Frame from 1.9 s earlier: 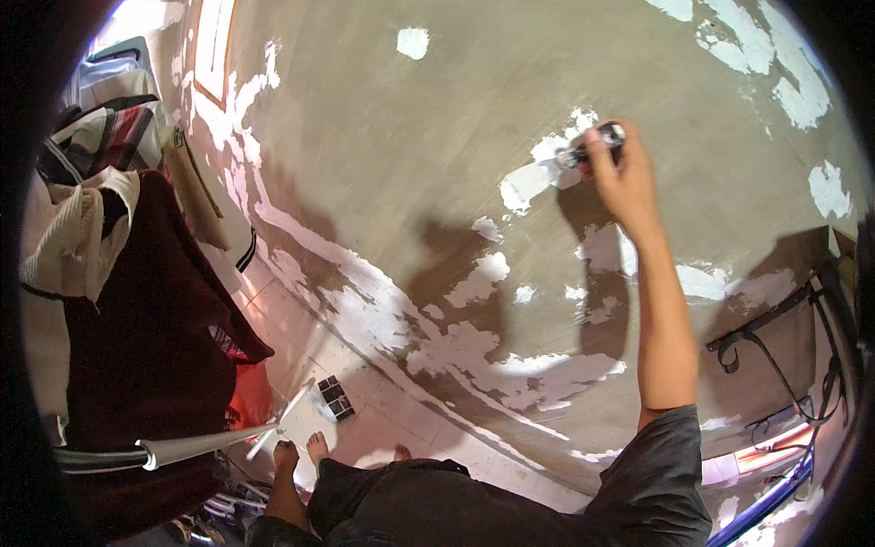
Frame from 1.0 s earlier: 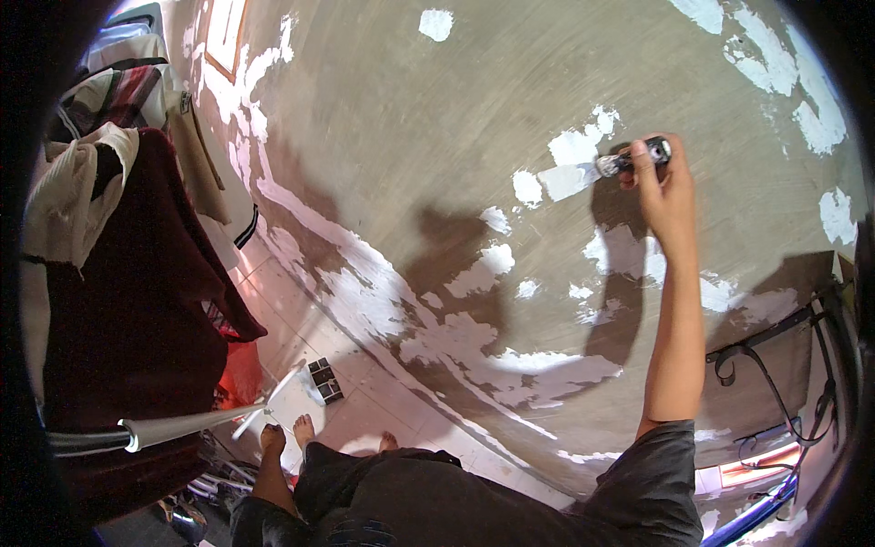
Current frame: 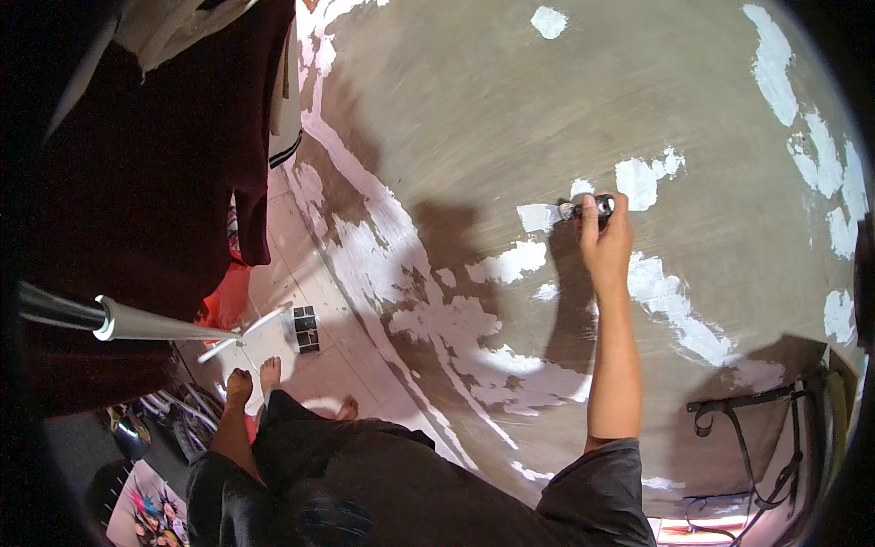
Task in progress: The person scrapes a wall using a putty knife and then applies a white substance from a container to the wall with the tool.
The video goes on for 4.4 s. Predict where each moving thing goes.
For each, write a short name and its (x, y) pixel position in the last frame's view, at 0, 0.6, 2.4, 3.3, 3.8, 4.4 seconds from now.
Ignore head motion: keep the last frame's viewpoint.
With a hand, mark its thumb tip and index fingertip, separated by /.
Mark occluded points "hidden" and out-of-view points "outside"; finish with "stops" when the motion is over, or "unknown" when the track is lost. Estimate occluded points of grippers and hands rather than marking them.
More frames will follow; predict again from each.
putty knife with black handle: (565, 212) (558, 217) (552, 251) (525, 264) (489, 271) (589, 283)
left hand: (246, 369)/(243, 376) (247, 371)/(243, 377) (234, 381)/(228, 383) (241, 380)/(236, 384) (225, 381)/(220, 384) (238, 371)/(236, 377)
right hand: (589, 200)/(598, 202) (578, 206)/(587, 207) (573, 248)/(582, 245) (524, 259)/(533, 256) (487, 269)/(495, 264) (611, 281)/(615, 277)

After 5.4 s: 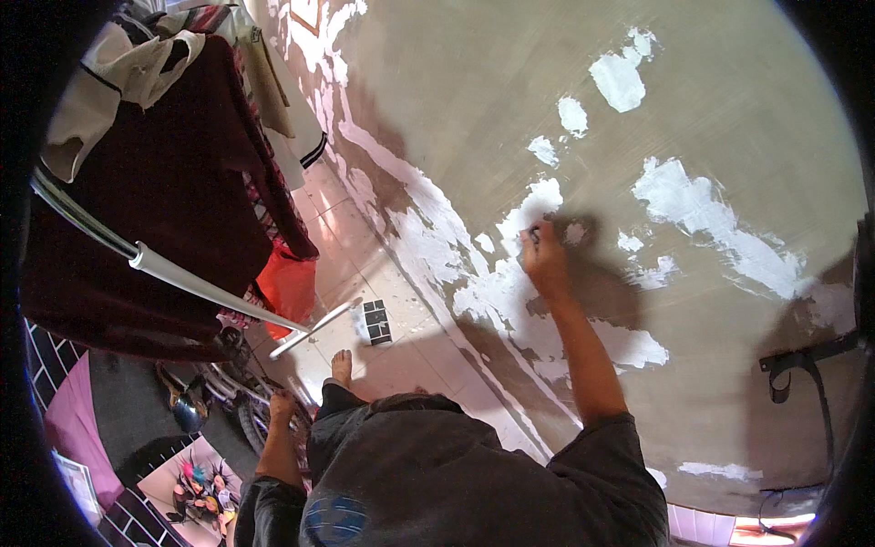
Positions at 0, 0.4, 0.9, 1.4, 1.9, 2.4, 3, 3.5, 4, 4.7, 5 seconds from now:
putty knife with black handle: (532, 234) (521, 225) (628, 230) (569, 235) (528, 245) (513, 240) (503, 239) (488, 243) (504, 244) (499, 254) (506, 247)
left hand: (283, 390)/(283, 394) (296, 378)/(294, 383) (301, 367)/(300, 374) (302, 353)/(300, 360) (299, 375)/(296, 377) (289, 372)/(289, 377) (277, 400)/(273, 402) (283, 392)/(280, 396) (292, 394)/(291, 398) (326, 449)/(329, 453) (347, 461)/(341, 463)
right hand: (525, 233)/(533, 226) (512, 229)/(521, 222) (650, 225)/(653, 224) (584, 232)/(590, 226) (524, 245)/(532, 239) (517, 240)/(524, 233) (499, 238)/(507, 232) (489, 240)/(496, 235) (501, 243)/(511, 238) (502, 252)/(508, 245) (514, 241)/(521, 235)

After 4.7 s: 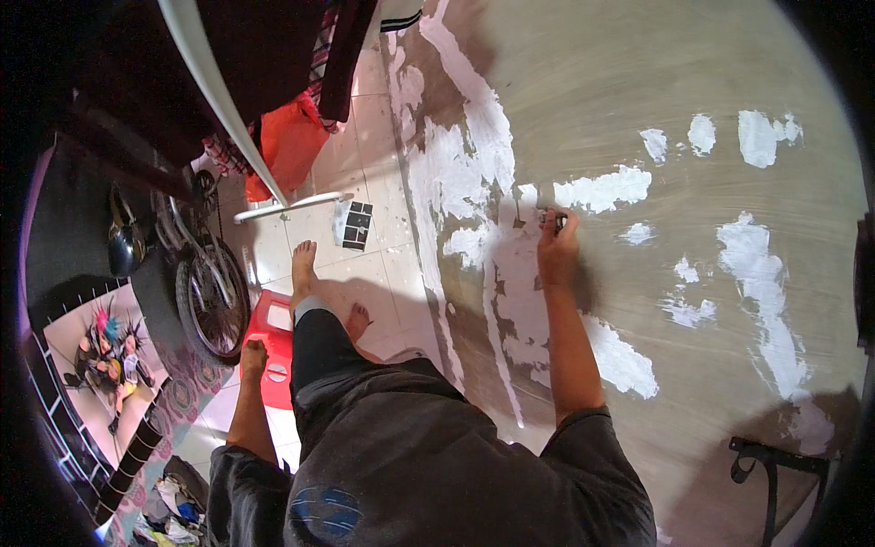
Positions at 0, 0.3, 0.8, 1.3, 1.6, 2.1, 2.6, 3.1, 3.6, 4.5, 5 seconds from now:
putty knife with black handle: (547, 217) (562, 214) (531, 214) (556, 224) (554, 223) (539, 226) (535, 234) (542, 254) (613, 270) (462, 433) (351, 454)
left hand: (260, 341)/(261, 346) (277, 361)/(269, 360) (289, 359)/(271, 357) (289, 361)/(263, 356) (290, 362)/(262, 355) (289, 361)/(261, 355) (286, 362)/(276, 358) (264, 324)/(252, 328) (295, 263)/(285, 267) (351, 187)/(344, 188) (413, 227)/(404, 223)
right hand: (552, 216)/(559, 213) (574, 212)/(581, 210) (544, 209)/(555, 207) (568, 221)/(579, 218) (564, 221)/(576, 218) (549, 223)/(559, 221) (529, 231)/(537, 228) (549, 246)/(554, 248) (634, 286)/(638, 284) (468, 428)/(465, 437) (348, 455)/(347, 450)

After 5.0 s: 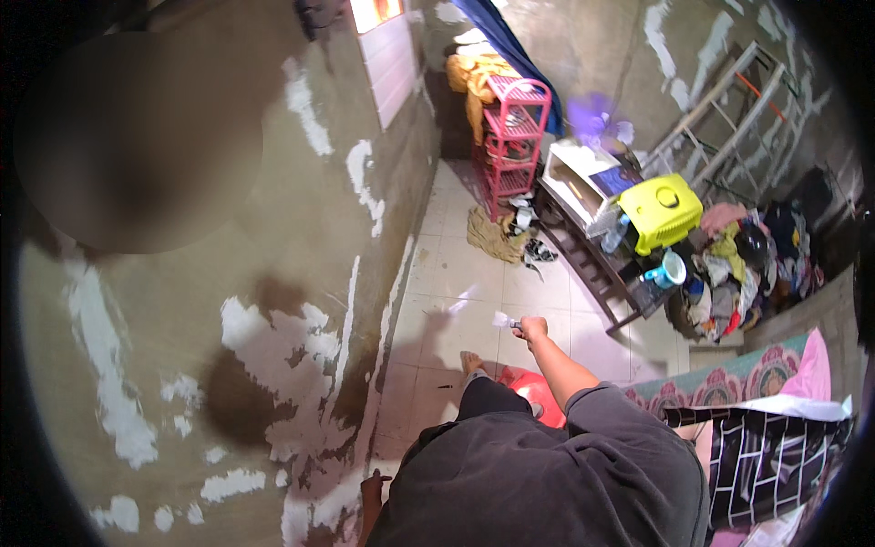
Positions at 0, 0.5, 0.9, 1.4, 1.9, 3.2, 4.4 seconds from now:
putty knife with black handle: (511, 323) (505, 306) (559, 311) (608, 393) (607, 347) (664, 272) (661, 232)
left hand: (372, 474)/(378, 478) (363, 413)/(366, 417) (403, 337)/(400, 342) (442, 283)/(435, 285) (475, 257)/(470, 257) (540, 251)/(530, 257) (535, 178)/(549, 189)
right hand: (514, 323)/(513, 328) (520, 316)/(514, 315) (561, 325)/(558, 322) (603, 406)/(602, 407) (606, 360)/(605, 362) (652, 281)/(659, 277) (556, 228)/(555, 232)

